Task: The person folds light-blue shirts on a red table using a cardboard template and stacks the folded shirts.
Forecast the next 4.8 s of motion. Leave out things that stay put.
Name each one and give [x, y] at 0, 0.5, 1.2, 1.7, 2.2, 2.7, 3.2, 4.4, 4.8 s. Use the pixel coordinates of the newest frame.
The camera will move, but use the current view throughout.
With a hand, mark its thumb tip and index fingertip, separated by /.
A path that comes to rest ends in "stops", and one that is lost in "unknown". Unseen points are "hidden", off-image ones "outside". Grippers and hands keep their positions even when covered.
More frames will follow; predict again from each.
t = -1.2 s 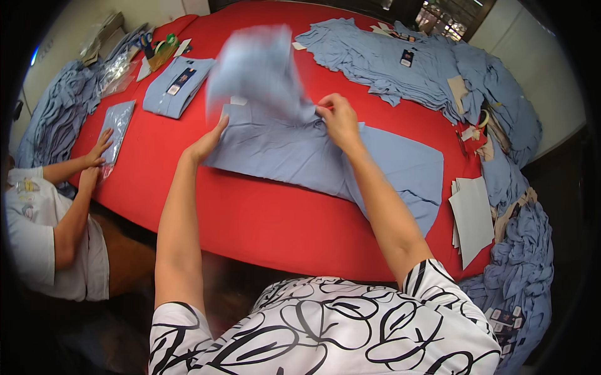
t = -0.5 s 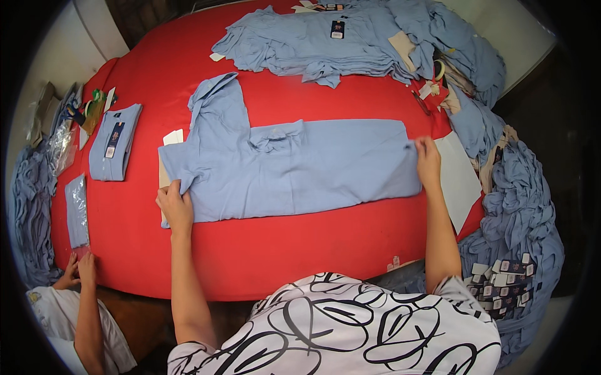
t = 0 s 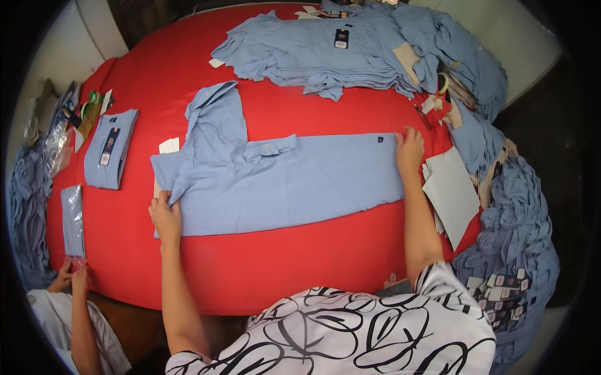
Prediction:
light-blue buttoned shirt: [277, 183] [254, 181] [242, 185] [260, 184] [277, 183] [258, 184] [250, 186] [285, 200] [292, 199]
left hand: [173, 200]/[170, 195] [181, 198]/[176, 192] [185, 189]/[180, 187] [177, 192]/[179, 173] [287, 191]/[283, 164] [273, 187]/[271, 173] [330, 176]/[322, 167] [274, 254]/[260, 232] [250, 232]/[241, 235]
right hand: [398, 135]/[404, 131] [327, 120]/[328, 105] [260, 158]/[234, 158] [286, 180]/[285, 160] [405, 174]/[419, 171] [310, 196]/[318, 179] [343, 184]/[343, 181] [281, 181]/[286, 149] [331, 217]/[338, 212]

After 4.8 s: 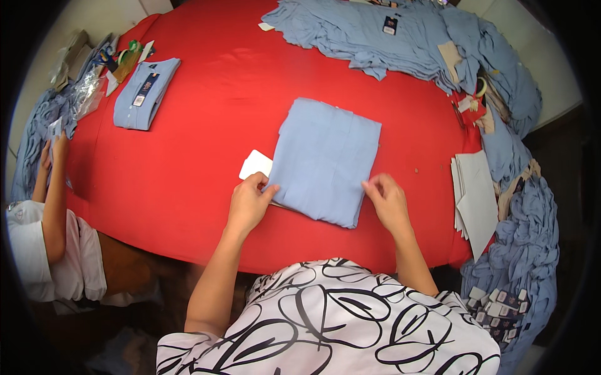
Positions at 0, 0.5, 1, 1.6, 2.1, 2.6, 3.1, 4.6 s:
light-blue buttoned shirt: [325, 161] [328, 161] [329, 165] [335, 166] [318, 173] [315, 175] [316, 175] [167, 107]
left hand: [277, 187]/[267, 189] [278, 194]/[276, 193] [277, 196]/[263, 199] [283, 175]/[280, 151] [281, 114]/[282, 110] [283, 115]/[282, 115] [284, 114]/[282, 114] [150, 59]/[148, 64]
right hand: [361, 186]/[367, 183] [357, 213]/[363, 212] [349, 224]/[360, 221] [394, 208]/[390, 200] [360, 120]/[358, 118] [357, 169]/[364, 148] [350, 175]/[364, 152] [194, 60]/[195, 57]

